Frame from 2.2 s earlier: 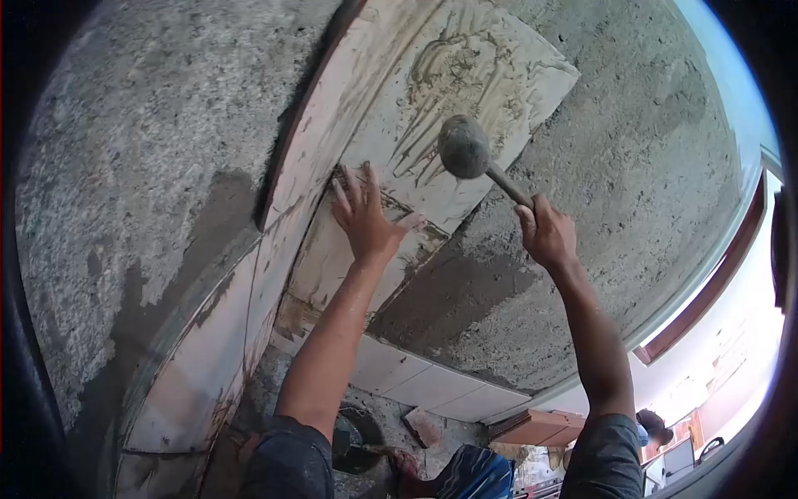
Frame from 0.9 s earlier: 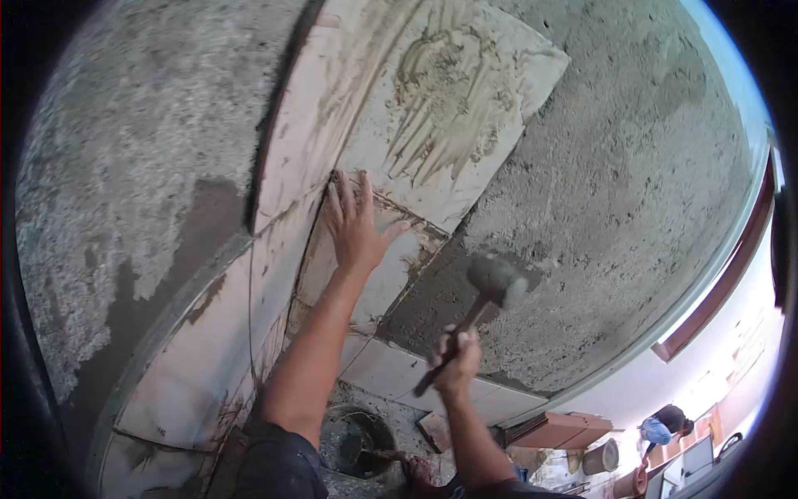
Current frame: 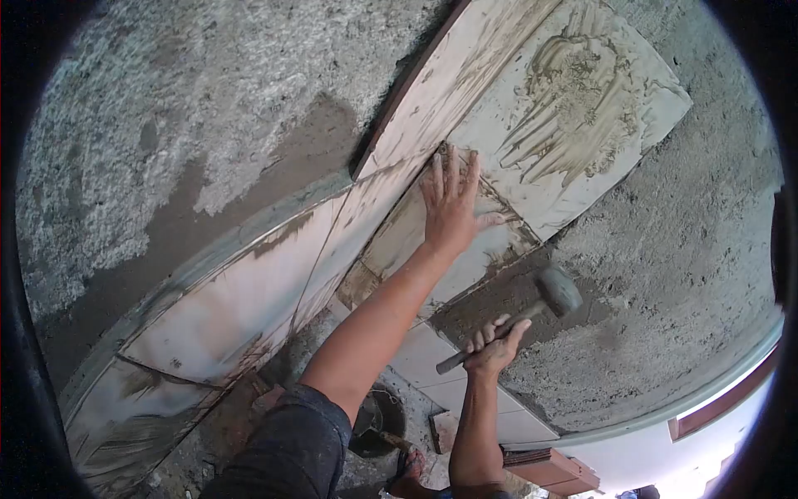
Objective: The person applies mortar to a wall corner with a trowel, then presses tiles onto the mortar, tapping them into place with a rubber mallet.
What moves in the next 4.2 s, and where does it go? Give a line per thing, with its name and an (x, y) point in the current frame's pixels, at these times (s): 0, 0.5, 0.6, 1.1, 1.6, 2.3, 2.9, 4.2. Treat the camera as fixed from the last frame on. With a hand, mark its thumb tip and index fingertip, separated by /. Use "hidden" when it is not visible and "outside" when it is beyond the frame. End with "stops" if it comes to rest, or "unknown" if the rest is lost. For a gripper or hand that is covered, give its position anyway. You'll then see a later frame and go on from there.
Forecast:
rubber mallet: (539, 307) (524, 297) (529, 300) (548, 323) (535, 311) (538, 311) (529, 309) (525, 302)
right hand: (533, 323)/(500, 325) (520, 308)/(489, 316) (528, 317)/(496, 322) (542, 330)/(508, 326) (526, 323)/(497, 320) (532, 326)/(498, 320) (525, 322)/(494, 321) (510, 325)/(494, 336)

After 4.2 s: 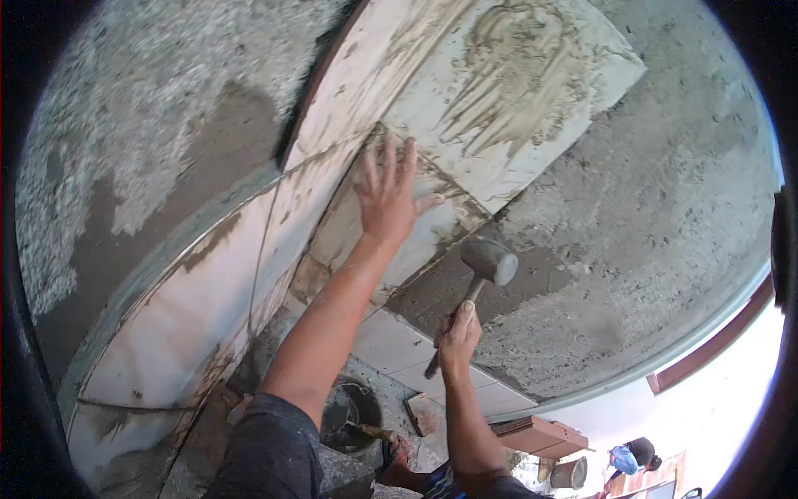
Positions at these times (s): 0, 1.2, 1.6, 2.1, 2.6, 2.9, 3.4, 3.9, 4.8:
rubber mallet: (480, 278) (512, 155) (534, 179) (616, 73) (527, 89) (580, 77) (539, 129) (523, 131) (403, 361)
left hand: (440, 202)/(411, 142) (453, 177)/(408, 139) (456, 178)/(404, 140) (452, 178)/(408, 138) (450, 177)/(407, 138) (451, 180)/(405, 140) (453, 180)/(407, 138) (452, 178)/(405, 139) (423, 205)/(411, 160)
right hand: (466, 304)/(452, 316) (530, 188)/(552, 190) (550, 212)/(567, 219) (617, 114)/(621, 125) (552, 123)/(571, 134) (583, 115)/(584, 118) (559, 160)/(576, 166) (545, 168)/(559, 178) (405, 392)/(391, 408)

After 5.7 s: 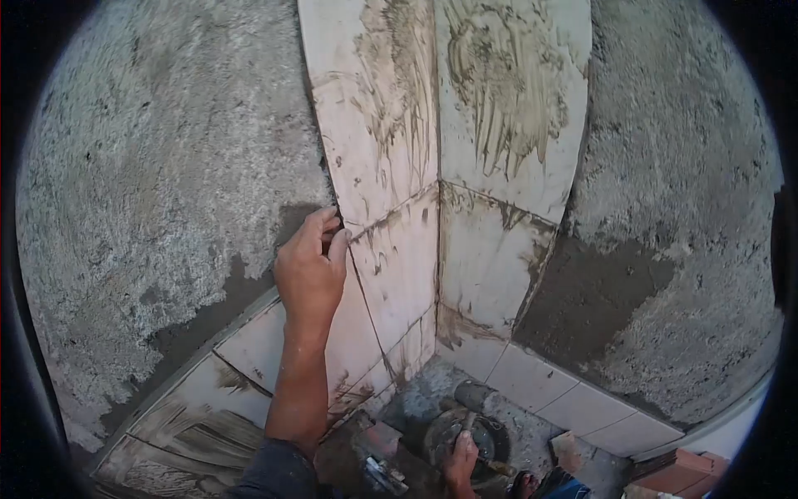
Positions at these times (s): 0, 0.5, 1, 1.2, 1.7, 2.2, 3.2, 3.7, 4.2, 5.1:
rubber mallet: (473, 412) (464, 401) (459, 391) (455, 392) (556, 337) (491, 181) (549, 417) (566, 438) (537, 411) (461, 237)
left hand: (341, 236)/(332, 212) (354, 235)/(341, 211) (358, 242)/(341, 221) (360, 238)/(341, 222) (354, 227)/(336, 222) (354, 217)/(338, 212) (352, 229)/(337, 224) (355, 231)/(339, 222) (362, 226)/(343, 225) (359, 222)/(341, 224)
right hand: (465, 433)/(452, 442) (461, 424)/(450, 436) (456, 412)/(447, 429) (451, 419)/(438, 426) (549, 376)/(552, 358) (497, 196)/(499, 220) (552, 438)/(557, 443) (570, 463)/(575, 458) (541, 432)/(550, 432) (472, 254)/(472, 270)

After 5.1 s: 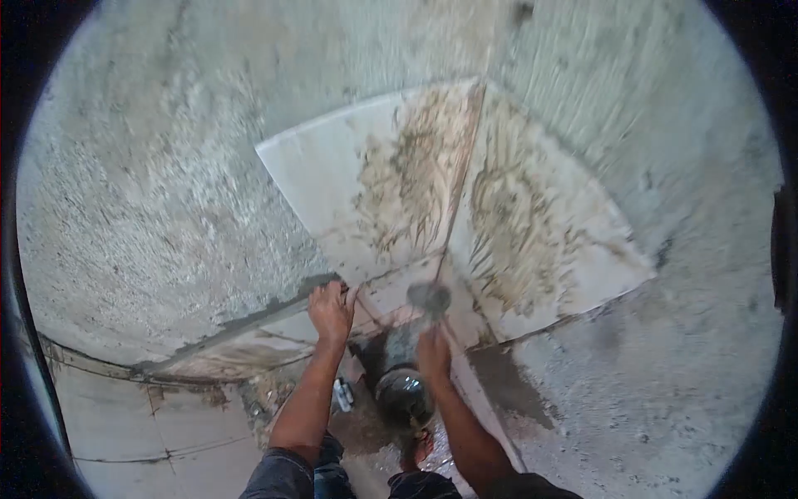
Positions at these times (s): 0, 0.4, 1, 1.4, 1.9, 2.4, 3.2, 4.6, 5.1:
rubber mallet: (430, 309) (514, 206) (508, 23) (506, 38) (487, 454) outside (499, 479) (321, 399) (321, 399)
flat reddish mortar scraper: (353, 367) (353, 367) (353, 367) (353, 367) (353, 367) (353, 367) (353, 367) (351, 364) (374, 363)
left hand: (356, 289)/(342, 291) (348, 286)/(329, 281) (304, 237)/(294, 230) (306, 241)/(295, 233) (310, 244)/(298, 238) (273, 196)/(242, 162) (284, 390)/(261, 365) (344, 437)/(335, 424) (354, 427)/(347, 413)
right hand: (423, 332)/(426, 332) (511, 278)/(497, 277) (530, 65)/(530, 98) (525, 86)/(529, 111) (483, 471)/(491, 463) outside (487, 492)/(491, 493) (352, 368)/(363, 359) (371, 367)/(378, 363)

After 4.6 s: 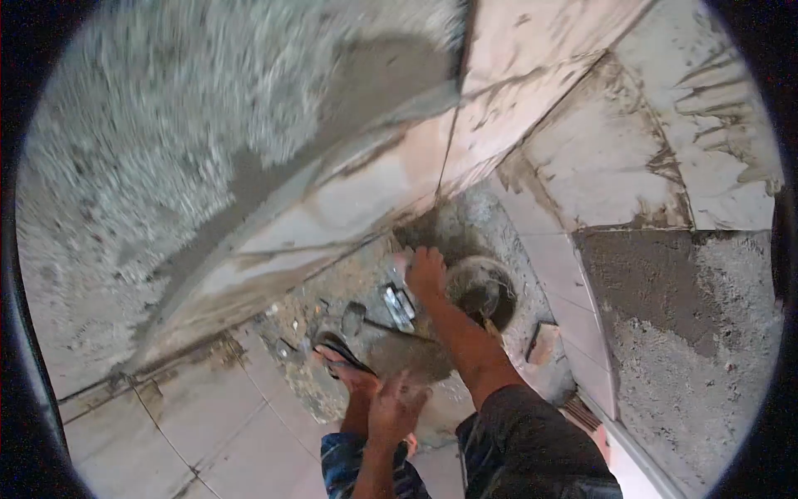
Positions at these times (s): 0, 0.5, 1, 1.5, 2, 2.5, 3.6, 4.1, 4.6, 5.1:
flat reddish mortar scraper: (407, 263) (465, 264) (686, 299) (712, 291) hidden hidden hidden hidden hidden (487, 298)
left hand: (430, 398)/(410, 376) (450, 385)/(429, 358) unknown
right hand: (409, 269)/(422, 252) (456, 271)/(461, 260) (663, 299)/(663, 291) (696, 276)/(696, 270) unknown

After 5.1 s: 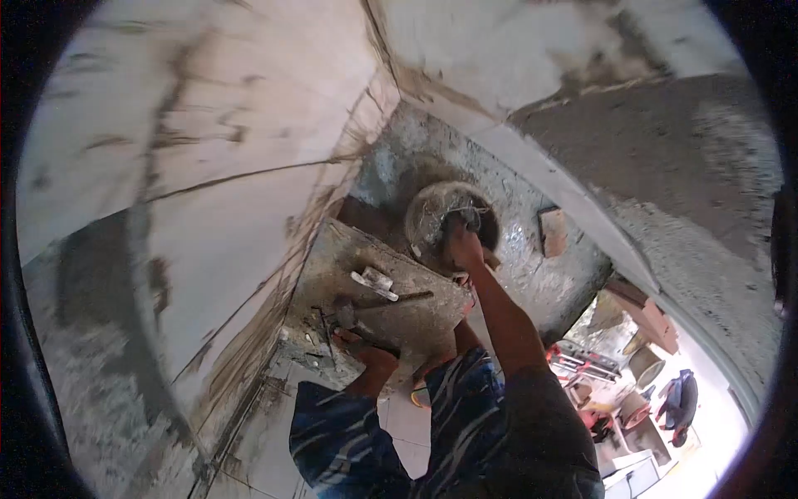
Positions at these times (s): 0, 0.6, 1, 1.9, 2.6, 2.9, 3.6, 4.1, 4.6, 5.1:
flat reddish mortar scraper: (456, 227) (441, 217) (440, 227) (363, 405) hidden hidden hidden hidden hidden hidden
right hand: (452, 236)/(454, 237) (434, 223)/(433, 214) (444, 229)/(441, 227) (560, 497)/(547, 341) unknown

